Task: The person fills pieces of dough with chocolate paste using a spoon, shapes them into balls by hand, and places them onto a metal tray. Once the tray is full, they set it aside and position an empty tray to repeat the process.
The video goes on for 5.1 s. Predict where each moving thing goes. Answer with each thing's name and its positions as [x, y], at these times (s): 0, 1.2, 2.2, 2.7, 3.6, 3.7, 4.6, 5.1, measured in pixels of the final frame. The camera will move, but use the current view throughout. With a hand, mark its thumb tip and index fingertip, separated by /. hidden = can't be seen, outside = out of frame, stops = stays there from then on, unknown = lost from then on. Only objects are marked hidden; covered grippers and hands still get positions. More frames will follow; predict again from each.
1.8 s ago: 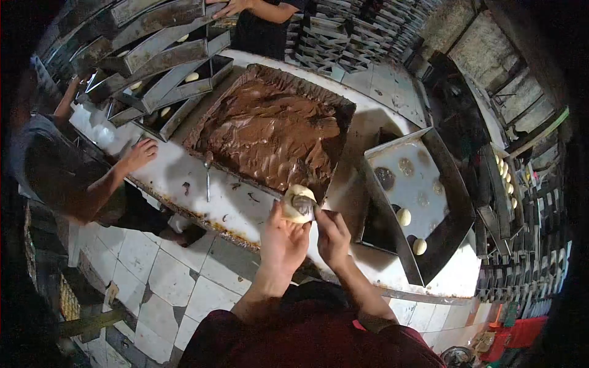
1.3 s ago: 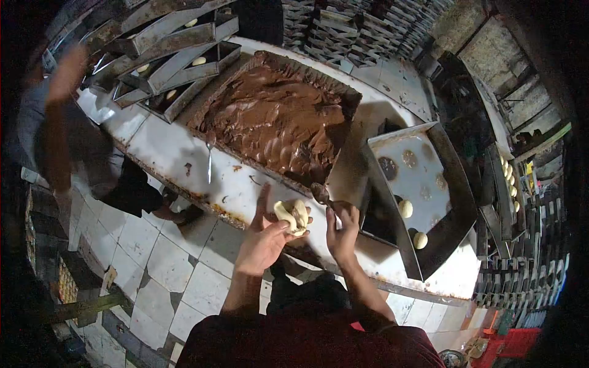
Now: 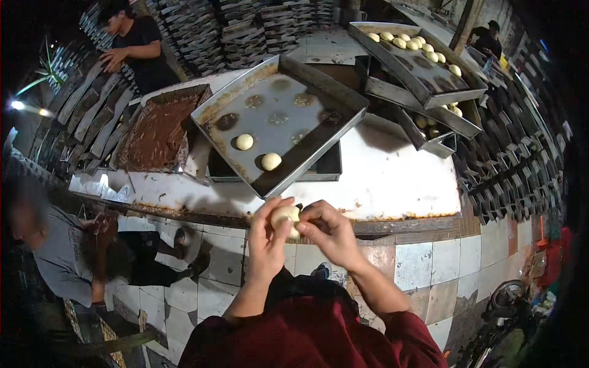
pale dough ball: [286, 221] [280, 203] [288, 183] [294, 164] [304, 136] stops
pale dough ball: hidden hidden hidden hidden hidden hidden [398, 62] [180, 205]
left hand: [286, 221]/[284, 201] [272, 184]/[276, 180] [280, 168]/[278, 162] [241, 148]/[272, 147] [328, 173]/[340, 171] [349, 174]/[353, 174] [302, 172]/[319, 163] [188, 211]/[200, 208]
right hand: [296, 228]/[300, 221] [284, 210]/[280, 199] [291, 175]/[291, 167] [256, 147]/[259, 122] [325, 68]/[330, 69] [372, 29]/[375, 30] [401, 74]/[404, 59] [170, 164]/[169, 171]

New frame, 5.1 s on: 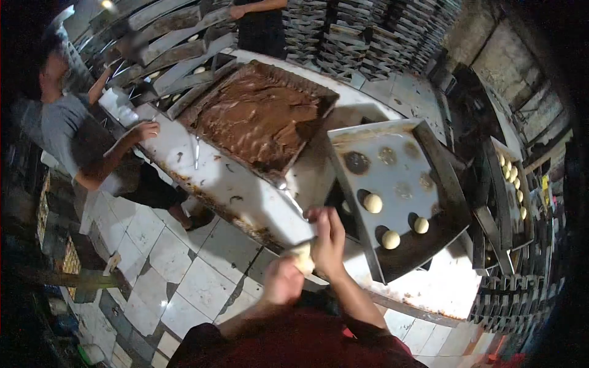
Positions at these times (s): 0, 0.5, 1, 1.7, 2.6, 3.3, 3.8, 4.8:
metal spoon: [292, 199] [289, 176] [300, 153] [296, 192] stops
pale dough ball: [302, 259] [289, 221] [262, 200] [271, 208] [406, 300] [380, 290] [402, 292] [425, 268]
left hand: [300, 263]/[307, 258] [275, 225]/[272, 210] [242, 187]/[250, 184] [243, 203]/[256, 183] [436, 316]/[437, 301] [403, 312]/[410, 304] [435, 313]/[442, 301] [454, 277]/[459, 267]
right hand: [323, 215]/[311, 217] [283, 168]/[285, 168] [292, 150]/[294, 150] [298, 202]/[297, 188] [438, 329]/[447, 319] [400, 316]/[410, 311] [430, 308]/[435, 304] [459, 275]/[461, 271]

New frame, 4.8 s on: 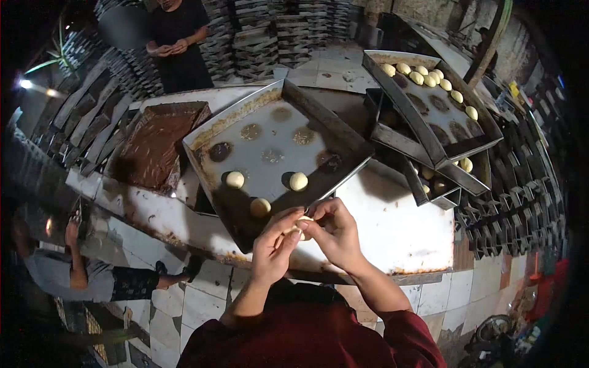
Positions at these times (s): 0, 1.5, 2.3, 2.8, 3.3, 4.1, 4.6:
metal spoon: [187, 199] [187, 199] [187, 199] [187, 199] [179, 157] [169, 189] [183, 204]
pale dough ball: [303, 226] [328, 158] stops
pale dough ball: [471, 112] hidden [301, 245] [160, 246] [163, 214] [118, 193] [155, 225]
left hand: [293, 228]/[299, 213] [299, 252]/[313, 240] [293, 242]/[303, 229] [147, 241]/[158, 238] [140, 213]/[148, 206] [106, 200]/[109, 190] [136, 219]/[144, 207]
right hand: [303, 224]/[310, 217] [462, 95]/[464, 94] [310, 283]/[305, 274] [180, 200]/[183, 188] [167, 151]/[172, 149] [167, 196]/[156, 185] [142, 206]/[150, 211]

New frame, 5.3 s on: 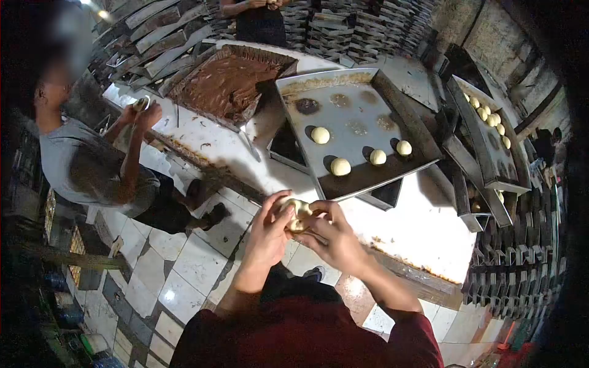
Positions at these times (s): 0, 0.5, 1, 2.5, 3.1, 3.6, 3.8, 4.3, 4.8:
pale dough ball: [295, 214] [262, 222] [263, 225] [320, 147] [356, 124] stops
pale dough ball: [506, 142] [506, 142] [506, 142] [506, 142] [506, 142] [506, 142] [505, 141] [448, 151] [256, 185]
left hand: [290, 208]/[290, 195] [245, 217]/[245, 204] [244, 221]/[247, 208] [291, 112]/[320, 118] [287, 141]/[311, 145] [359, 193]/[355, 182] [349, 190]/[348, 177] [364, 187]/[357, 177] [260, 208]/[265, 196]
right hand: [307, 235]/[305, 219] [251, 247]/[254, 232] [254, 247]/[259, 238] [304, 148]/[305, 125] [359, 93]/[367, 84] [494, 132]/[495, 136] [506, 144]/[507, 143] [495, 127]/[501, 118] [257, 154]/[257, 154]

